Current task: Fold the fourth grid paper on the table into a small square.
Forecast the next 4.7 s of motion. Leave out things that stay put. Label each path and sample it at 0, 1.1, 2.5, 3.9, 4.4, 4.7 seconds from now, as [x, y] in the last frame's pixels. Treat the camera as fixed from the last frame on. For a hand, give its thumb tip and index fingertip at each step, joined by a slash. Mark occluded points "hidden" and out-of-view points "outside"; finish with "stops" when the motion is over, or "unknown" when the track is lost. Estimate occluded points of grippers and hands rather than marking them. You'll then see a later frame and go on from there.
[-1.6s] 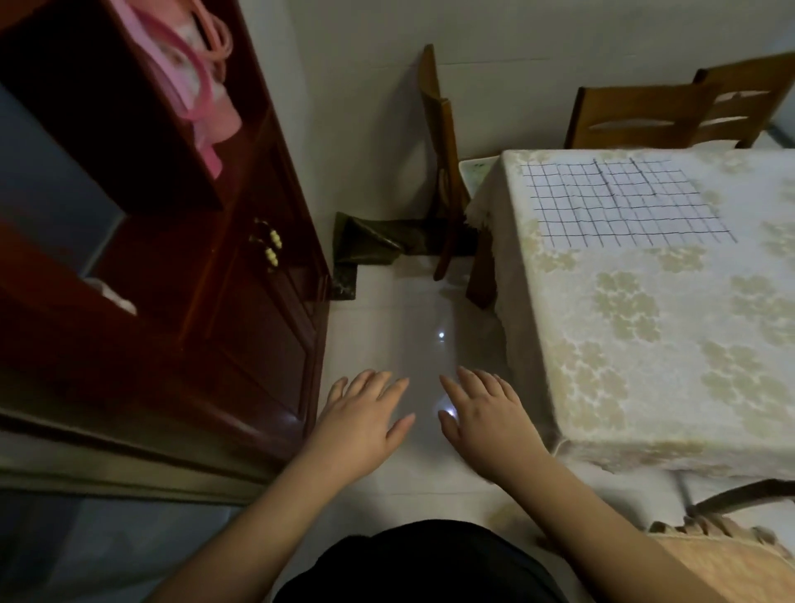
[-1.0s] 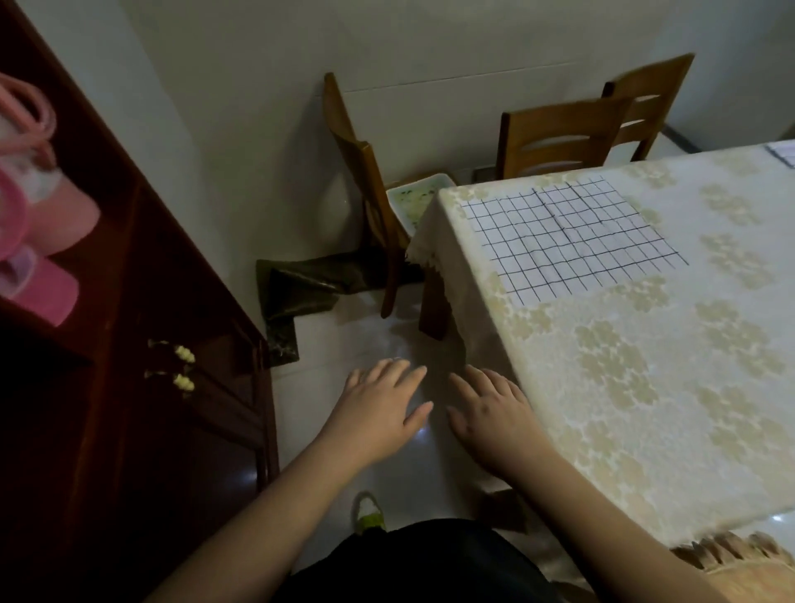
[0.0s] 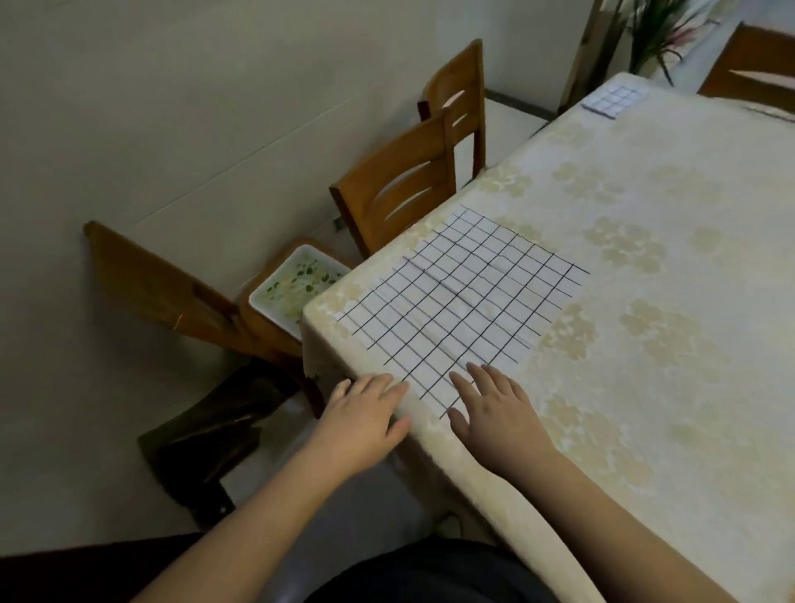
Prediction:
white grid paper with black lines: [462, 305] [459, 303] [497, 306] [534, 356] stops
left hand: [409, 415]/[407, 376] [441, 301]/[456, 266] [461, 251]/[464, 253] [496, 347]/[505, 340] [505, 360]/[518, 334] [483, 351]/[494, 316]
right hand: [449, 405]/[450, 372] [432, 308]/[472, 280] [577, 316]/[578, 321] [554, 389]/[566, 377] [538, 371]/[565, 355] [587, 391]/[619, 376]

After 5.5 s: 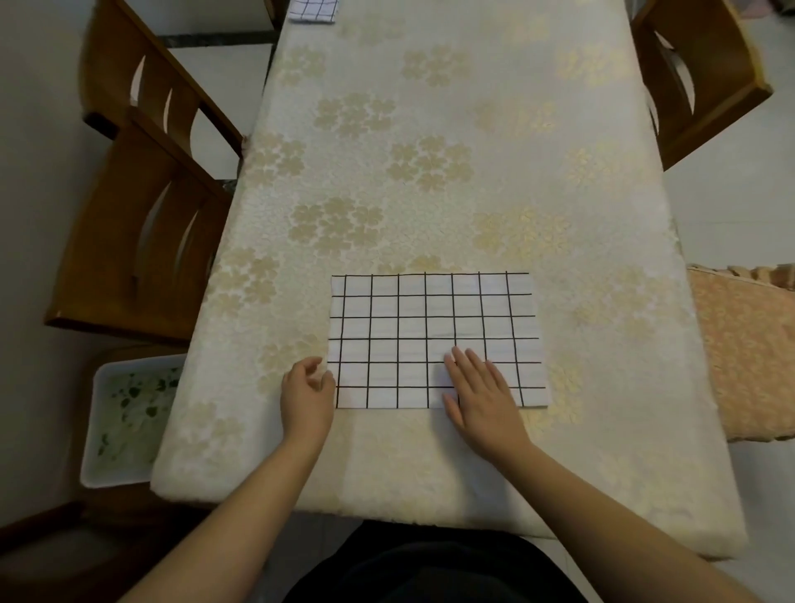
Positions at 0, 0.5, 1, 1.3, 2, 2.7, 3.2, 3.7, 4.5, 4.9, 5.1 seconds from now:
white grid paper with black lines: [435, 338] [433, 341] [432, 350] [458, 347] [488, 350] [480, 354] [443, 376] [432, 365] stops
left hand: [325, 372]/[319, 360] [333, 390]/[313, 387] [348, 384]/[351, 385] [418, 384]/[412, 354] [464, 373]/[460, 358] [430, 384]/[425, 374] [377, 364]/[386, 351] [380, 308]/[383, 305] [368, 322]/[372, 304] [368, 318]/[369, 310] [369, 318]/[374, 315]
right hand: [447, 393]/[451, 357] [434, 407]/[437, 377] [440, 397]/[439, 364] [462, 376]/[454, 360] [551, 361]/[551, 348] [536, 410]/[534, 396] [514, 401]/[516, 411] [455, 377]/[460, 352] [429, 355]/[441, 321] [478, 359]/[489, 325] [483, 344]/[498, 311]

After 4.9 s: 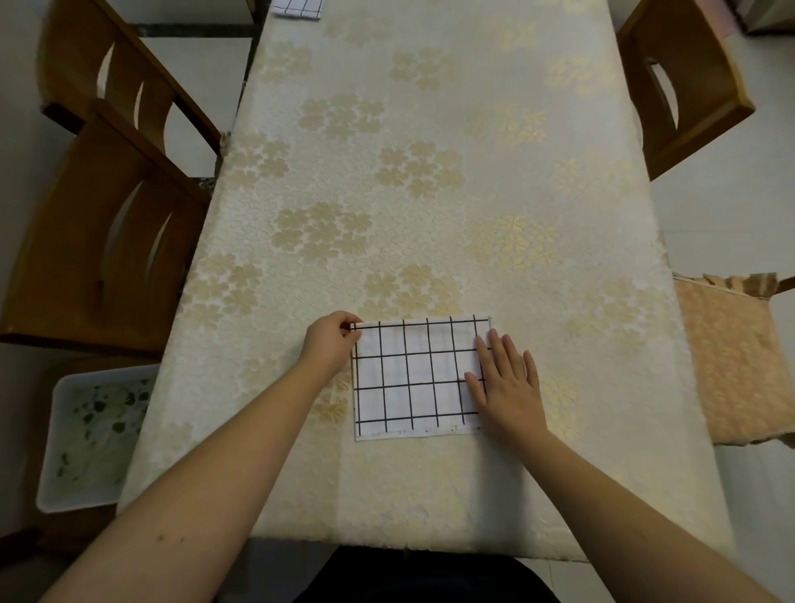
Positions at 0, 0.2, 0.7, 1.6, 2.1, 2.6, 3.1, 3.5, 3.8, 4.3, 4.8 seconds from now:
white grid paper with black lines: [422, 377] [424, 377] [434, 379] [449, 389] [472, 399] [461, 400] [461, 406] [474, 414] [488, 418] [505, 439] [502, 444]
left hand: [357, 329]/[357, 321] [358, 330]/[364, 327] [374, 336]/[361, 330] [430, 342]/[427, 337] [477, 384]/[472, 380] [441, 361]/[433, 346] [472, 335]/[466, 327] [501, 349]/[499, 351] [503, 376]/[493, 374] [455, 413]/[455, 405] [461, 407]/[463, 406]
right hand: [471, 373]/[482, 337] [476, 357]/[491, 322] [470, 321]/[477, 322] [501, 366]/[498, 372] [524, 355]/[511, 359] [509, 370]/[509, 361] [515, 390]/[516, 369] [521, 390]/[520, 374] [530, 384]/[530, 390] [555, 417]/[549, 414] [554, 438]/[544, 437]

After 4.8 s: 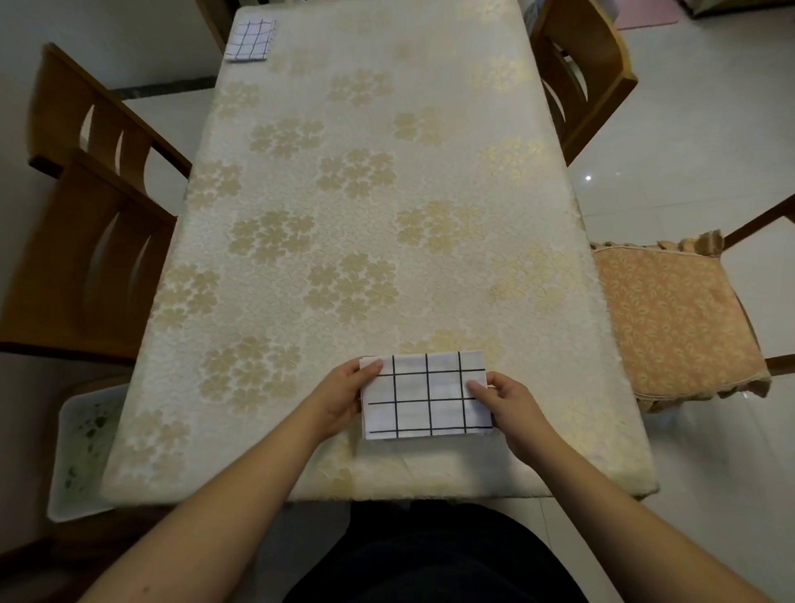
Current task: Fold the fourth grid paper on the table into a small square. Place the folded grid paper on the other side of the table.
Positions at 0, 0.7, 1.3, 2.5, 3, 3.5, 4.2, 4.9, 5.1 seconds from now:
white grid paper with black lines: [425, 394] [435, 455] [426, 565] outside outside outside outside outside outside
left hand: [384, 365]/[391, 366] [370, 443]/[377, 424] [358, 512]/[370, 483] outside outside outside outside outside outside
right hand: [469, 384]/[463, 386] [488, 456]/[486, 441] outside/[506, 581] outside outside outside outside outside outside

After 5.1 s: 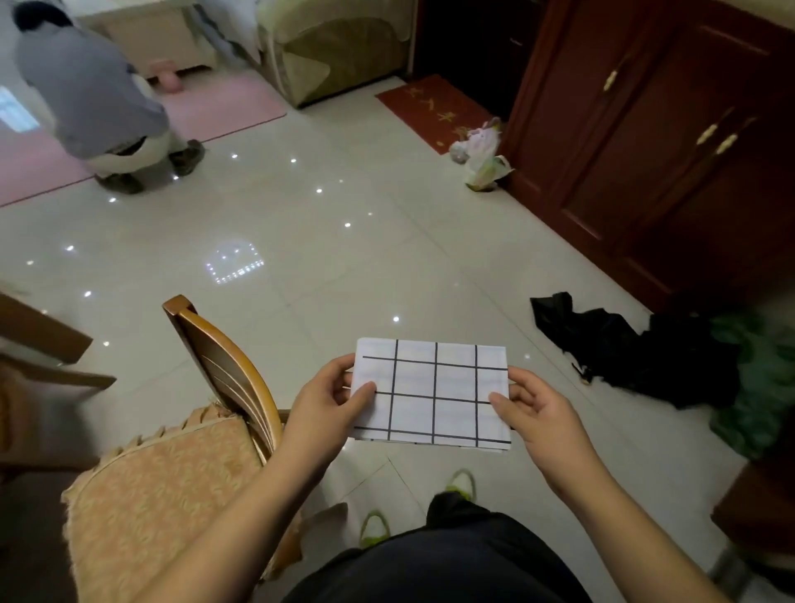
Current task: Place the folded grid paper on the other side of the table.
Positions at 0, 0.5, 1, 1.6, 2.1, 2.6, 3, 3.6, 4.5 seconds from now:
white grid paper with black lines: [431, 393] [444, 275] [356, 224] [267, 165] [235, 106] [156, 121] [48, 140] outside outside
left hand: [369, 386]/[369, 358] [396, 283]/[389, 260] [310, 238]/[300, 222] [227, 181]/[213, 175] [201, 119]/[187, 115] [127, 141]/[110, 142] [23, 166]/[1, 172] outside outside
right hand: [492, 399]/[488, 370] [489, 266]/[482, 248] [394, 208]/[384, 197] [299, 146]/[290, 136] [258, 91]/[249, 80] [172, 99]/[160, 96] [62, 113]/[44, 113] outside outside

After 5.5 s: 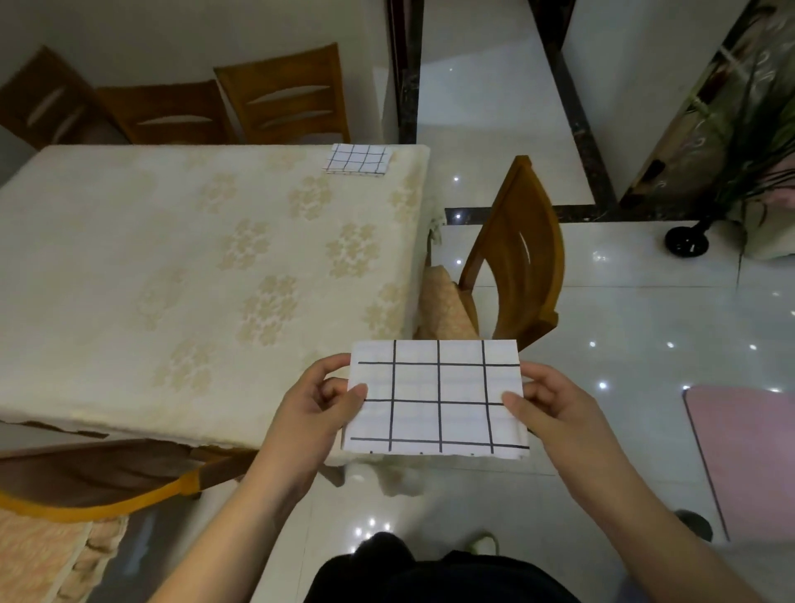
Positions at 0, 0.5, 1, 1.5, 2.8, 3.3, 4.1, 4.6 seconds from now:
white grid paper with black lines: [436, 397] [514, 290] [570, 224] [659, 173] [541, 80] [489, 49] [396, 76] [354, 111]
left hand: [363, 384]/[361, 357] [453, 283]/[451, 263] [518, 215]/[519, 197] [611, 170]/[607, 156] [516, 82]/[503, 76] [473, 58]/[461, 55] [392, 95]/[380, 101] [366, 125]/[358, 130]
right hand: [505, 393]/[505, 364] [573, 288]/[571, 266] [624, 228]/[623, 211] [706, 171]/[702, 158] [564, 71]/[556, 67] [503, 36]/[493, 36] [397, 57]/[386, 56] [340, 97]/[331, 103]

